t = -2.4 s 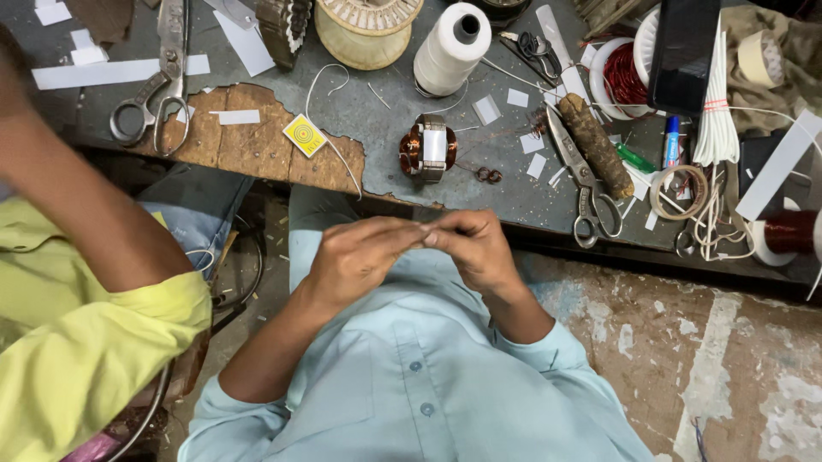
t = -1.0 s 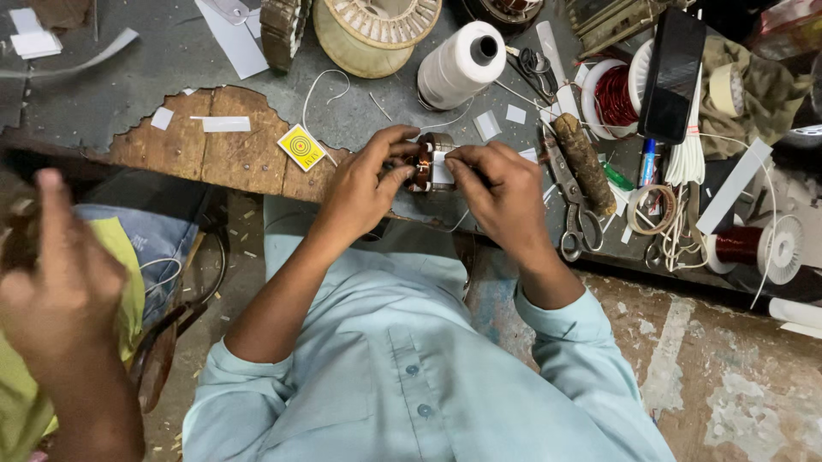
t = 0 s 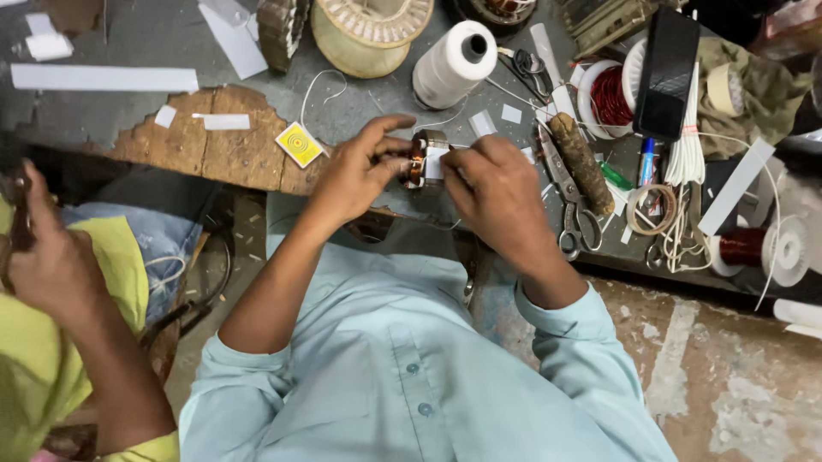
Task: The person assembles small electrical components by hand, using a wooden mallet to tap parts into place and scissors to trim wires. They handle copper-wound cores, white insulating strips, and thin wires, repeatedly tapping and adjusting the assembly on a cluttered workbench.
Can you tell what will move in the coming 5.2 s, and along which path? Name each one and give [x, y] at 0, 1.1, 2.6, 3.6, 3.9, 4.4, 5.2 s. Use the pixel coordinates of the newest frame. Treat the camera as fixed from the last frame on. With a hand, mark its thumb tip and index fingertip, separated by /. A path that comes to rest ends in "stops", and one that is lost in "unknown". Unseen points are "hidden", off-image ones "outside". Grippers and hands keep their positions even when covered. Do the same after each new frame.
small copper-wound core: [429, 160] [427, 162] [458, 169] [451, 167] [446, 172] stops
length of white binding thread: [456, 222] [433, 221] [444, 179] [426, 168] [432, 164] [452, 170] [439, 160]
left hand: [404, 162]/[408, 119] [419, 168]/[423, 124] [432, 165]/[443, 153] [433, 179]/[447, 158] [422, 167]/[438, 151] [447, 165]/[451, 145] [453, 156]/[449, 140]
right hand: [445, 171]/[450, 161] [434, 165]/[436, 157] [458, 195]/[456, 184] [428, 175]/[426, 160] [435, 176]/[430, 162] [472, 175]/[463, 172] [443, 170]/[440, 158]

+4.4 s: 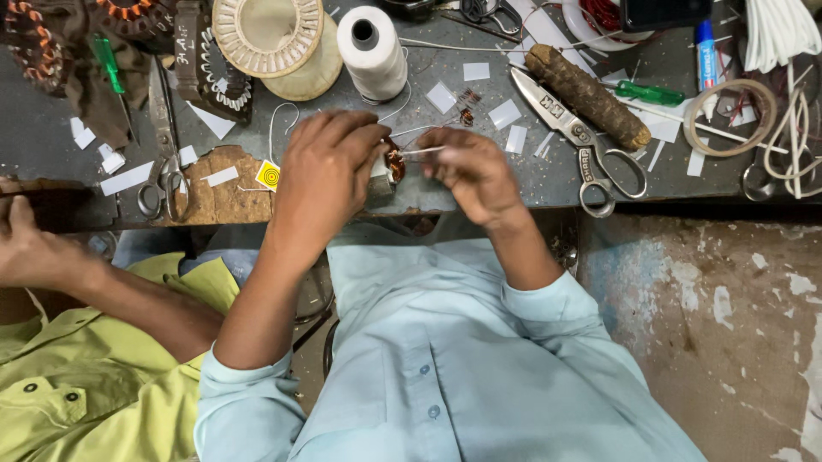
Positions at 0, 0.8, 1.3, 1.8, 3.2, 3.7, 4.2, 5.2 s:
small copper-wound core: [380, 163] [380, 165] [377, 163] [379, 163] [381, 161] [374, 161] [368, 151] [387, 163]
length of white binding thread: [419, 151] [404, 145] [404, 153] [399, 147] [398, 159] [339, 177] [401, 139] [406, 134]
left hand: [384, 154]/[383, 132] [386, 144]/[378, 128] [371, 164]/[374, 138] [385, 162]/[384, 144] [380, 174]/[379, 160] [316, 193]/[303, 171] [375, 185]/[375, 167] [399, 187]/[386, 152]
right hand: [442, 149]/[434, 149] [412, 154]/[406, 143] [414, 151]/[417, 141] [411, 156]/[410, 146] [411, 164]/[405, 150] [407, 162]/[402, 144] [421, 145]/[420, 143] [418, 155]/[416, 139]

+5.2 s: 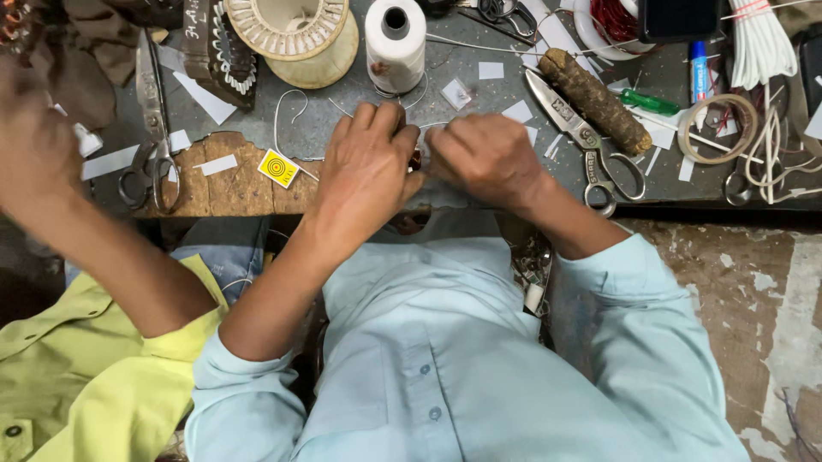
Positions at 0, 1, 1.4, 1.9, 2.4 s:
length of white binding thread: [428, 128] [429, 124] [382, 155] [365, 138] [389, 143]
left hand: [418, 182]/[409, 146] [424, 120]/[420, 85] [354, 180]/[341, 117] [350, 147]/[344, 116] [346, 173]/[340, 163]
right hand: [438, 150]/[439, 133] [445, 127]/[440, 121] [457, 179]/[447, 184] [377, 150]/[375, 125] [434, 73]/[418, 65]

